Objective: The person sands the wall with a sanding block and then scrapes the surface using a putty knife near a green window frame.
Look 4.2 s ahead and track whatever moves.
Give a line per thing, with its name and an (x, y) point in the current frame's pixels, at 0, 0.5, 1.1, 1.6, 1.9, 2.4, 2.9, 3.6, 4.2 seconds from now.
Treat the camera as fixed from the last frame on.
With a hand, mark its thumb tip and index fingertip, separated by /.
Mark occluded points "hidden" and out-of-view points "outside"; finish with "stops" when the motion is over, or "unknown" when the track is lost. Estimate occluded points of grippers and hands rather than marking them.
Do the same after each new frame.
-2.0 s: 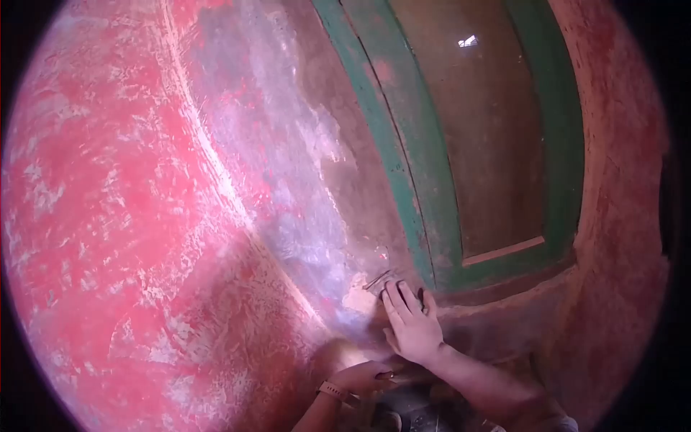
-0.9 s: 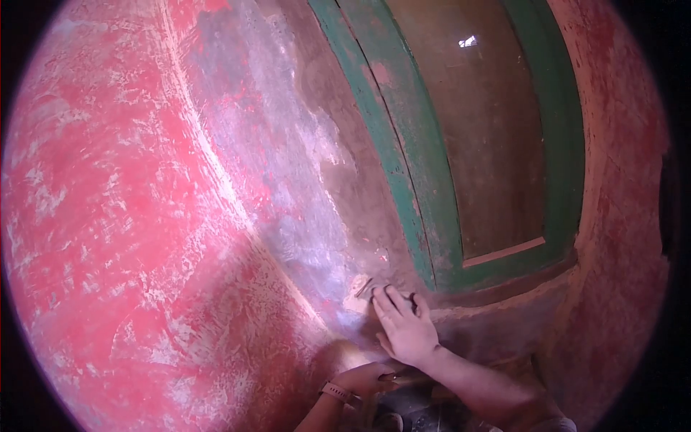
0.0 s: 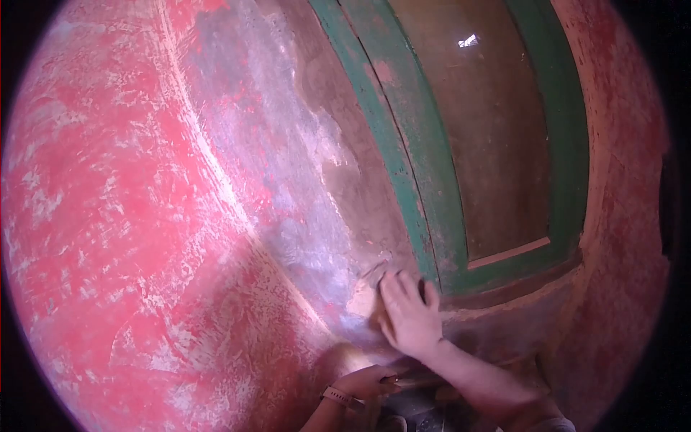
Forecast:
folded sandpaper block: (382, 279) (405, 272) (386, 286) (383, 290) (384, 295) (385, 273) (396, 274) (392, 264) (376, 302)
left hand: (398, 388)/(387, 387) (403, 390)/(395, 387) (404, 400)/(403, 395) (393, 392)/(388, 394) stops
right hand: (385, 317)/(387, 279) (400, 311)/(406, 272) (389, 331)/(390, 293) (391, 328)/(389, 293) (389, 338)/(391, 298) (387, 316)/(389, 278) (394, 311)/(400, 274) (393, 308)/(395, 269) (384, 334)/(380, 302)

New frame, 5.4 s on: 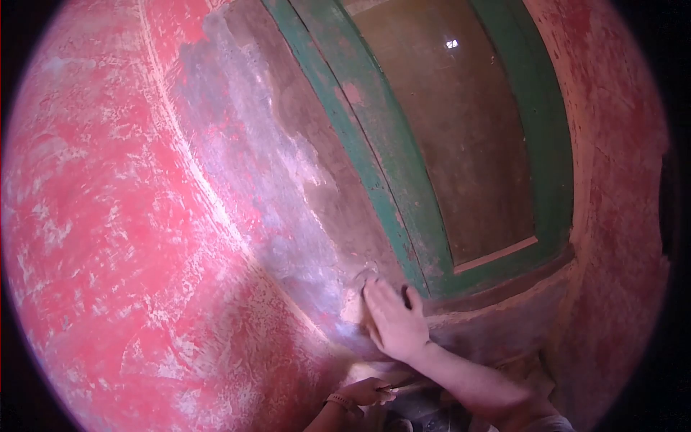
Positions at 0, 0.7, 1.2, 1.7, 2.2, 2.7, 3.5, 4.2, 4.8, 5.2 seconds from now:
folded sandpaper block: (370, 286) (370, 289) (389, 279) (398, 295) (402, 303) (391, 291) (390, 279) (390, 292) (394, 295) (401, 304)
putty knife: (399, 384) (402, 387) (400, 385) (401, 384) (402, 385) (399, 384) (399, 385) (401, 385) (400, 383) (404, 363)
left hand: (395, 396)/(390, 399) (396, 397)/(390, 399) (395, 398)/(390, 400) (396, 398)/(391, 400) (395, 398)/(391, 400) (394, 395)/(390, 397) (394, 398)/(389, 399) (396, 397)/(390, 399) (392, 397)/(389, 397) (392, 384)/(387, 383)
right hand: (374, 325)/(369, 291) (375, 331)/(373, 295) (387, 322)/(395, 281) (394, 335)/(400, 296) (386, 339)/(400, 301) (374, 327)/(391, 283) (375, 322)/(395, 277) (383, 330)/(392, 289) (392, 325)/(388, 292) (408, 329)/(396, 299)

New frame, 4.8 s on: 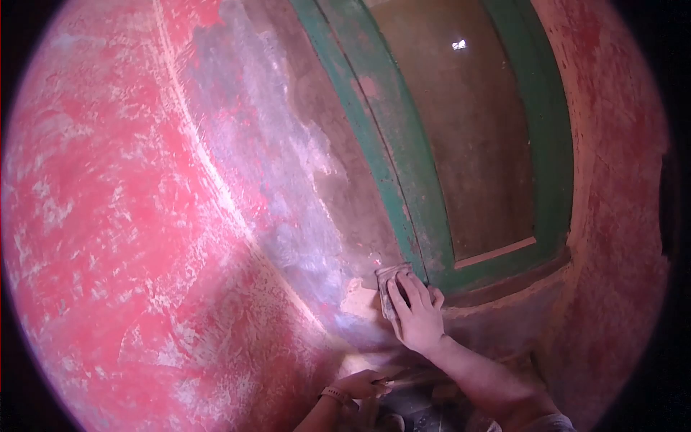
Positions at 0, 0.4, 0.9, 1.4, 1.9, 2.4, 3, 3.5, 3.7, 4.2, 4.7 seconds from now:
folded sandpaper block: (395, 287) (402, 296) (415, 297) (411, 300) (398, 295) (401, 315) (408, 332) (443, 294) (441, 305) (411, 298) (418, 292)
putty knife: (395, 377) (402, 356) (414, 379) (418, 377) (417, 374) (407, 352) (420, 360) (418, 378) (406, 378) (388, 385) (401, 379)
left hand: (387, 390)/(384, 390) (389, 377)/(384, 376) (405, 391)/(400, 386) (405, 389)/(401, 387) (405, 388)/(399, 386) (404, 359)/(396, 368) (409, 352)/(408, 353) (407, 378)/(402, 359) (397, 380)/(391, 363) (381, 386)/(377, 384) (391, 381)/(386, 374)
right hand: (392, 318)/(390, 284) (407, 322)/(398, 292) (419, 318)/(411, 290) (411, 319)/(403, 294) (397, 317)/(388, 285) (405, 319)/(402, 316) (418, 332)/(423, 328) (442, 306)/(445, 297) (442, 308)/(448, 298) (410, 319)/(404, 302) (414, 316)/(417, 290)

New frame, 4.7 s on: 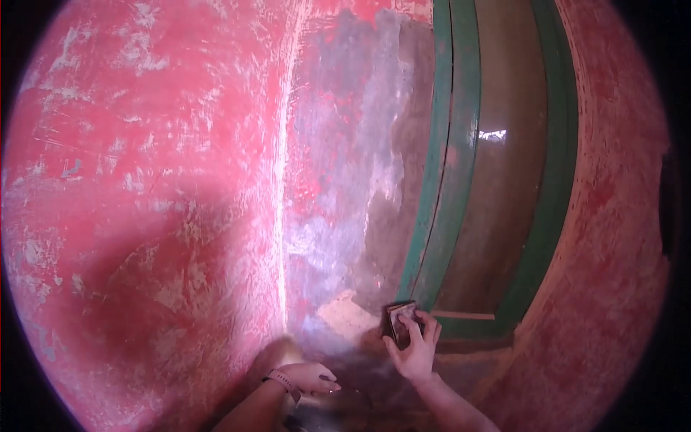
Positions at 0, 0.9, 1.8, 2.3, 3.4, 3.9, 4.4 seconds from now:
folded sandpaper block: (401, 321) (387, 334) (385, 335) (381, 331) (375, 318) (373, 334) (372, 334)
left hand: (340, 391)/(330, 385) (341, 397)/(330, 397) (334, 393)/(324, 394) (337, 393)/(324, 396) (335, 396)/(323, 397) (336, 396)/(325, 397) (336, 395)/(327, 392)
right hand: (389, 339)/(402, 319) (382, 350)/(383, 333) (373, 349)/(384, 327) (369, 352)/(379, 324) (363, 339)/(384, 311) (360, 350)/(384, 322) (360, 351)/(381, 322)

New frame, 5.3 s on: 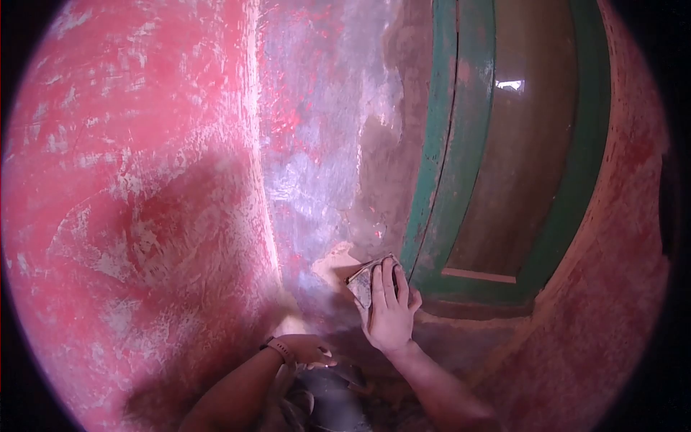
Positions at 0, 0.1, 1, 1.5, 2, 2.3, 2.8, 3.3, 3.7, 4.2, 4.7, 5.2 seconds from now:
folded sandpaper block: (371, 282) (368, 294) (377, 296) (375, 295) (393, 310) (408, 310) (404, 314) (398, 315) (407, 318) (405, 319) (418, 322) (429, 323)
putty knife: (343, 368) (344, 370) (344, 370) (344, 370) (333, 367) (336, 367) (337, 367) (339, 365) (339, 363) (335, 358) stops
right hand: (360, 306)/(380, 270) (358, 319)/(377, 284) (372, 319)/(390, 281) (372, 319)/(386, 279) (393, 332)/(395, 302) (415, 332)/(413, 308) (410, 330)/(402, 307) (405, 325)/(399, 304) (410, 324)/(407, 303) (410, 326)/(406, 305) (422, 335)/(420, 309) (436, 336)/(431, 311)

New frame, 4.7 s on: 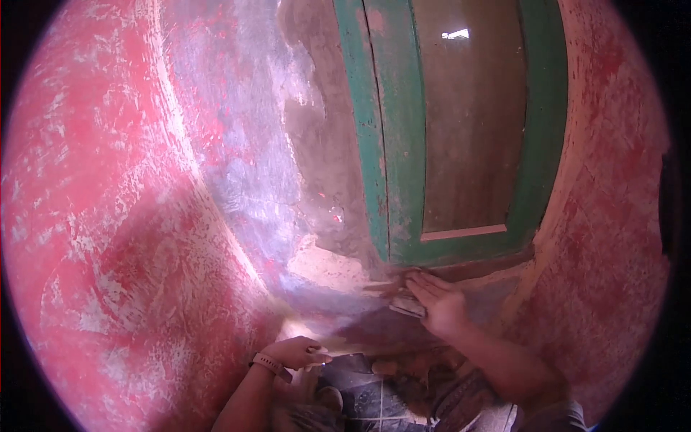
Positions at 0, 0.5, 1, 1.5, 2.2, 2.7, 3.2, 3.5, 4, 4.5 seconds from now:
folded sandpaper block: (411, 296) (423, 294) (356, 280) (366, 268) (410, 291) (434, 294) (489, 277) (409, 289) (493, 282) (526, 279)
putty knife: (331, 351) (336, 351) (348, 352) (336, 351) (334, 351) (336, 351) (362, 360) stops
left hand: (333, 361)/(321, 357) (336, 361)/(329, 360) (344, 363)/(336, 356) (334, 361)/(323, 357) (333, 365)/(325, 357) (335, 362)/(328, 357) (353, 363)/(345, 357) (357, 364)/(346, 364) (357, 372)/(343, 357) (359, 370)/(350, 354)
right hand: (421, 308)/(410, 282) (435, 306)/(421, 282) (375, 297)/(360, 267) (381, 286)/(372, 255) (415, 307)/(409, 282) (441, 302)/(428, 288) (483, 297)/(484, 263) (418, 308)/(402, 280) (496, 292)/(490, 275) (527, 281)/(523, 269)

